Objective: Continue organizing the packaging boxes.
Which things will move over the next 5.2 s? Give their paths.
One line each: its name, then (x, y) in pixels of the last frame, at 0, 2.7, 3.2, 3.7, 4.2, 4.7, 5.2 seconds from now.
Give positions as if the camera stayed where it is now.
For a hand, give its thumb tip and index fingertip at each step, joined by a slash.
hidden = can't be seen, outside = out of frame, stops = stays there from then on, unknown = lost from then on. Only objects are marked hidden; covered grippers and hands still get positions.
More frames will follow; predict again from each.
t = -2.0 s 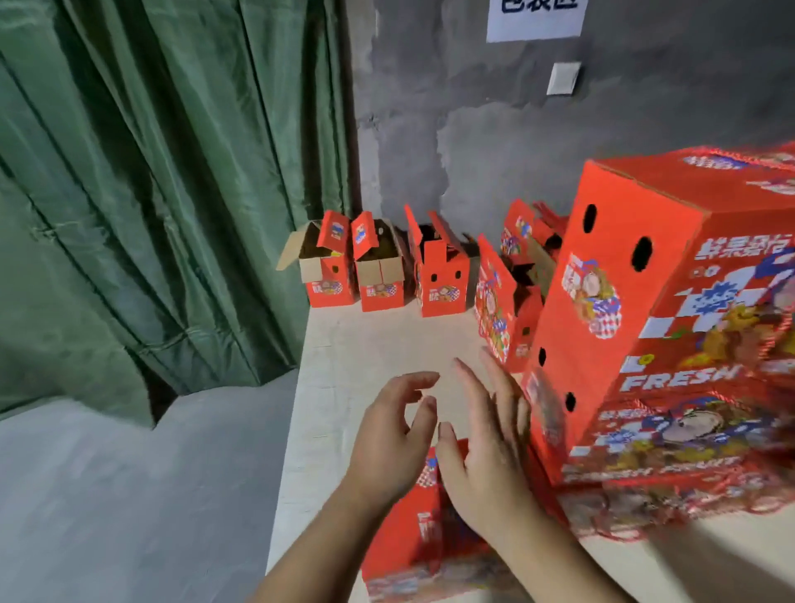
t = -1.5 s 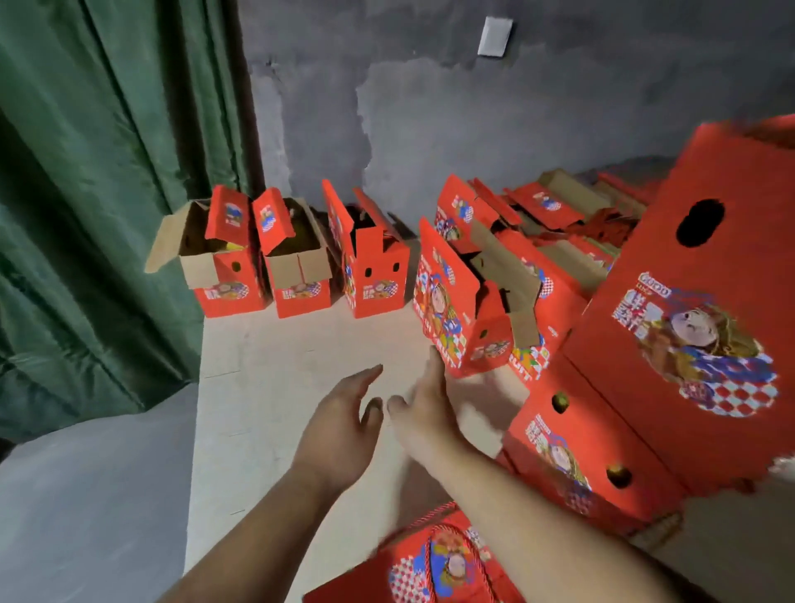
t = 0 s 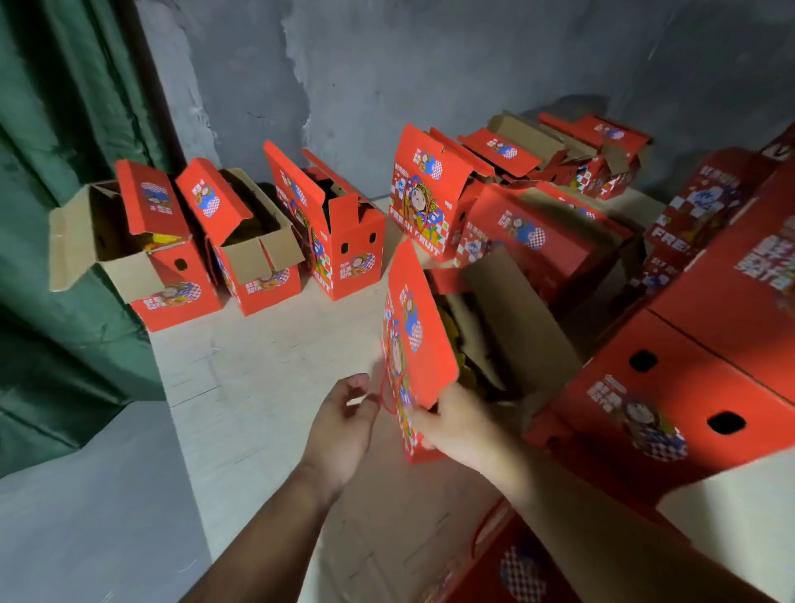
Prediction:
red fruit gift box with rope handles: (453, 354) outside outside outside outside outside outside
left hand: (370, 394)/(372, 379) outside unknown
right hand: (408, 406)/(423, 415) outside unknown

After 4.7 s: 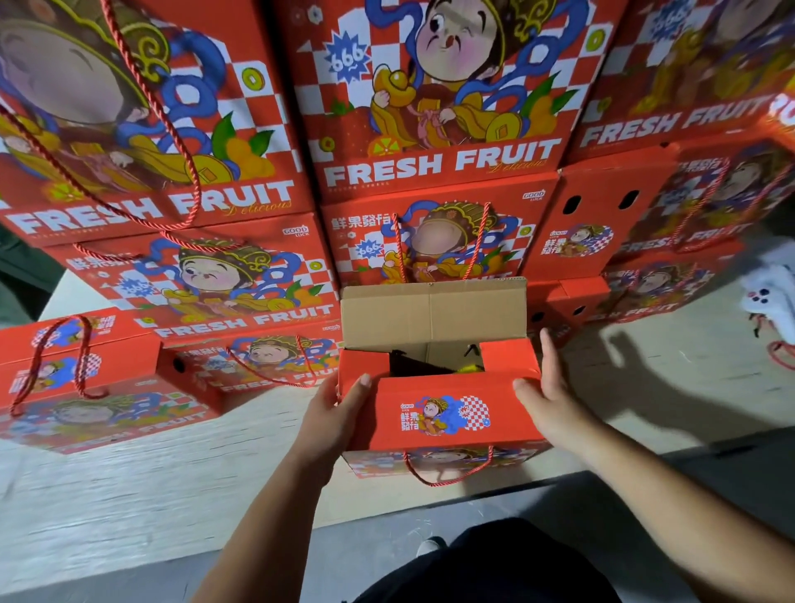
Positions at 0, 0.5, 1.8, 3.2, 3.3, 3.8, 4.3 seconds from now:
left hand: (368, 372)/(369, 371) (373, 386)/(352, 335) (402, 389)/(382, 376) (415, 425)/(401, 375) (422, 440)/(404, 385) (402, 376)/(401, 350) (409, 355)/(392, 347)
right hand: (515, 374)/(535, 326) (486, 383)/(482, 337) (458, 443)/(483, 369) (480, 446)/(491, 367) (474, 457)/(489, 380) (501, 386)/(495, 356) (486, 452)/(482, 371)

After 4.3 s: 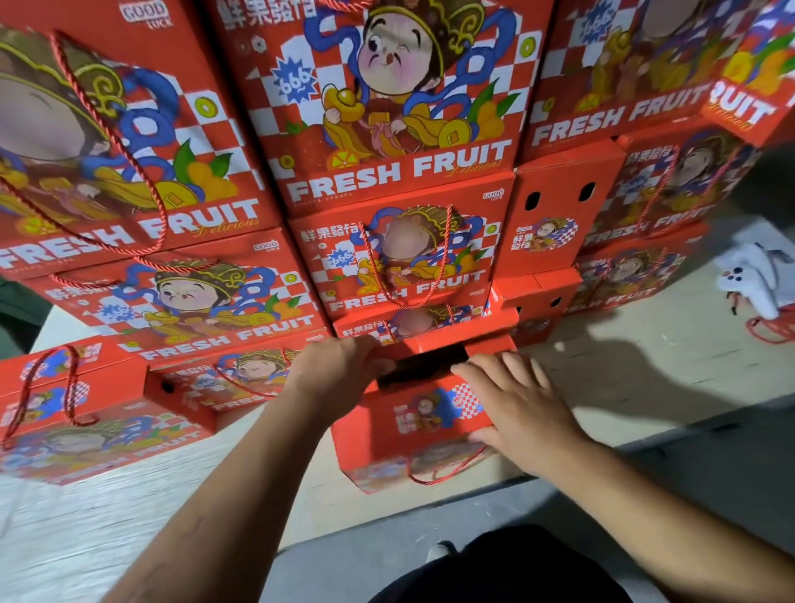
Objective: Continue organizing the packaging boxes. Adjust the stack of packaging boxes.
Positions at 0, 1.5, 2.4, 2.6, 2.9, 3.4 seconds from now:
red fruit gift box with rope handles: (425, 400) (441, 395) stops
left hand: (389, 358)/(373, 352) (419, 451)/(392, 383) (428, 455)/(387, 391) (420, 411)/(390, 382) (417, 392)/(404, 398) (422, 455)/(406, 385)
right hand: (470, 446)/(461, 368) (455, 453)/(478, 385) (466, 442)/(487, 393) (481, 402)/(490, 374) (431, 424)/(454, 400) (457, 458)/(459, 390)

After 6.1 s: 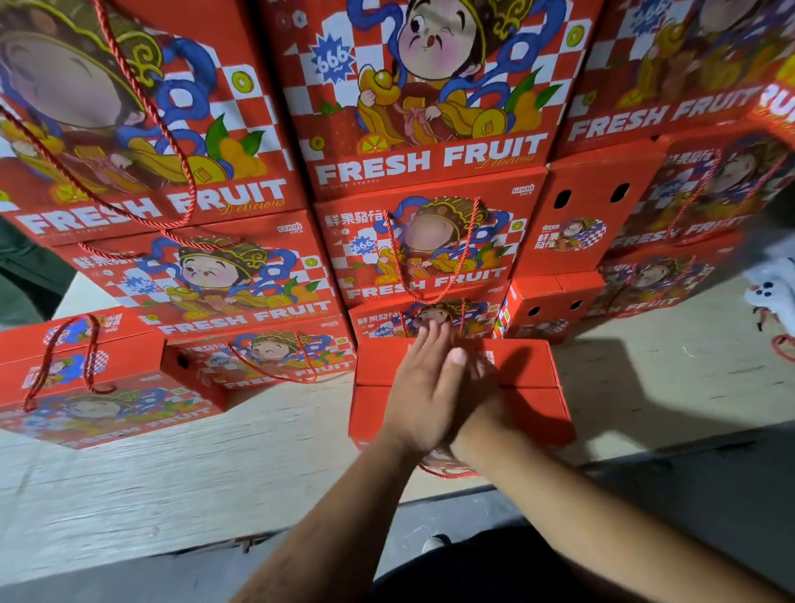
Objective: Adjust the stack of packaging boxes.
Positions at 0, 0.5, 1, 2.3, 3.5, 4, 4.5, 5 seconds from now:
red fruit gift box with rope handles: hidden (452, 398) (452, 398) (451, 407) (411, 391) (439, 385) (459, 380) (457, 387)

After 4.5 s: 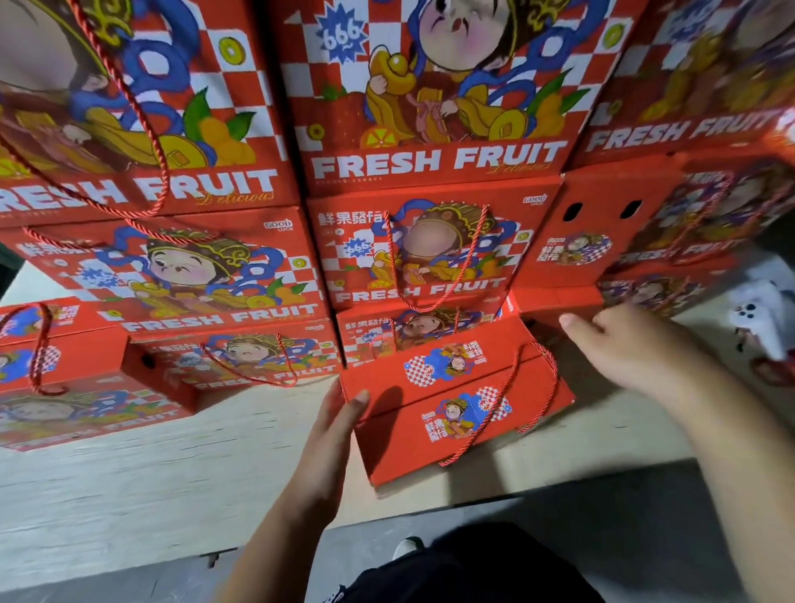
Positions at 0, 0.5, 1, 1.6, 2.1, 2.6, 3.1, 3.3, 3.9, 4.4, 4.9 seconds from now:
red fruit gift box with rope handles: (453, 400) (443, 404) (369, 436) outside outside outside (81, 468) (146, 445) (186, 437) (212, 482) (212, 482)
left hand: (370, 393)/(366, 369) (383, 394)/(369, 377) (257, 495)/(280, 470) outside outside outside outside outside outside outside (70, 266)/(79, 216)
right hand: (554, 308)/(577, 355) (493, 352)/(517, 319) (441, 372)/(434, 365) outside outside outside outside (71, 439)/(72, 416) (85, 432)/(138, 400) outside (66, 236)/(96, 205)

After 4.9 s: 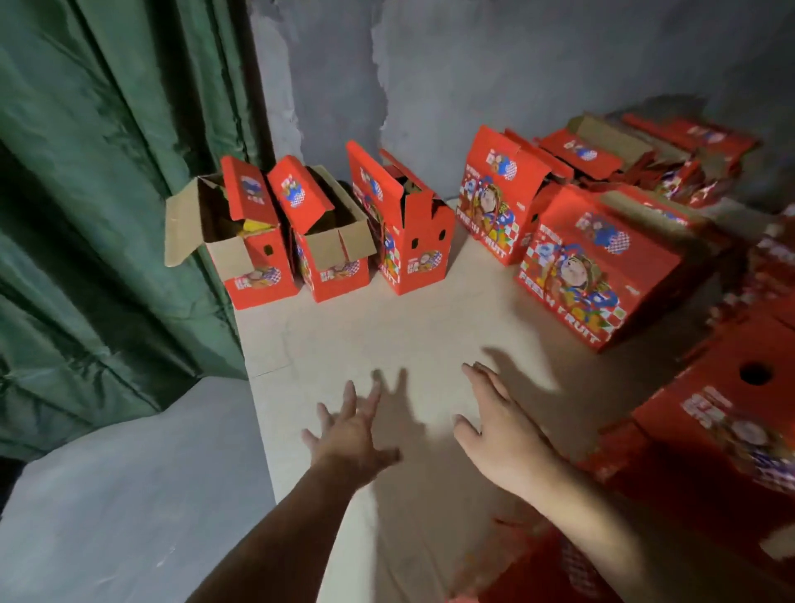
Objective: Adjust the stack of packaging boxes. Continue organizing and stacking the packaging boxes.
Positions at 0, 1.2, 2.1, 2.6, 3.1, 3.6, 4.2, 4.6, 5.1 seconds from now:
red fruit gift box with rope handles: (325, 234) (367, 303) (411, 452) (521, 459) outside outside outside outside outside
left hand: (402, 448)/(375, 375) (371, 466)/(351, 390) (336, 472)/(332, 469) (267, 470)/(363, 447) outside outside outside outside outside
right hand: (459, 413)/(467, 361) (381, 355)/(388, 347) (476, 474)/(525, 466) unknown

